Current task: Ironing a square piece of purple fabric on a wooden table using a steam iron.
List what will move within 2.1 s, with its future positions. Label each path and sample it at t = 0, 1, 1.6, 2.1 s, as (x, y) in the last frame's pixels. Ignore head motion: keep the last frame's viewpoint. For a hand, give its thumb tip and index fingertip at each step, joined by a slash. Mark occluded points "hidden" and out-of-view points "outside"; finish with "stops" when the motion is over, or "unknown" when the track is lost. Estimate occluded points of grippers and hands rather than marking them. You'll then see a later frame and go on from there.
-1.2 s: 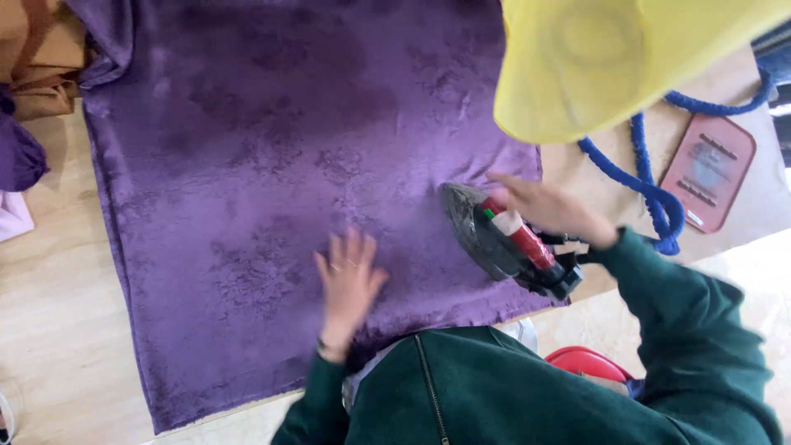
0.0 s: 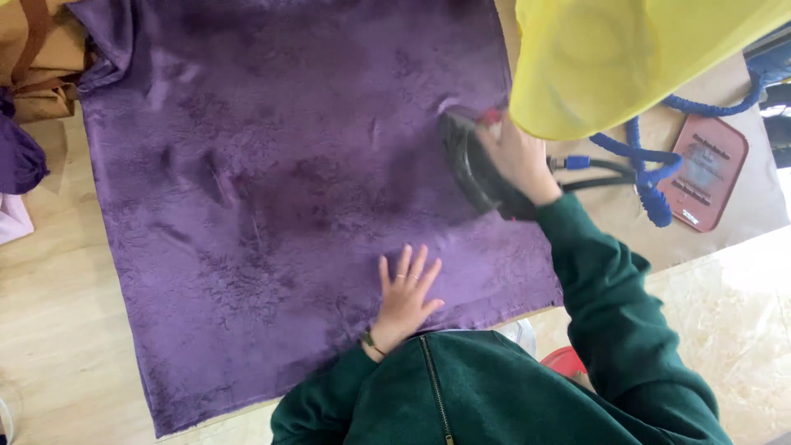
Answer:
black steam iron with red handle: (488, 163) (490, 83) (465, 175) (435, 65)
left hand: (438, 298)/(436, 258) (444, 307)/(443, 274) stops
right hand: (478, 132)/(499, 126) (491, 26)/(517, 33) (450, 146)/(478, 138) (420, 6)/(448, 11)

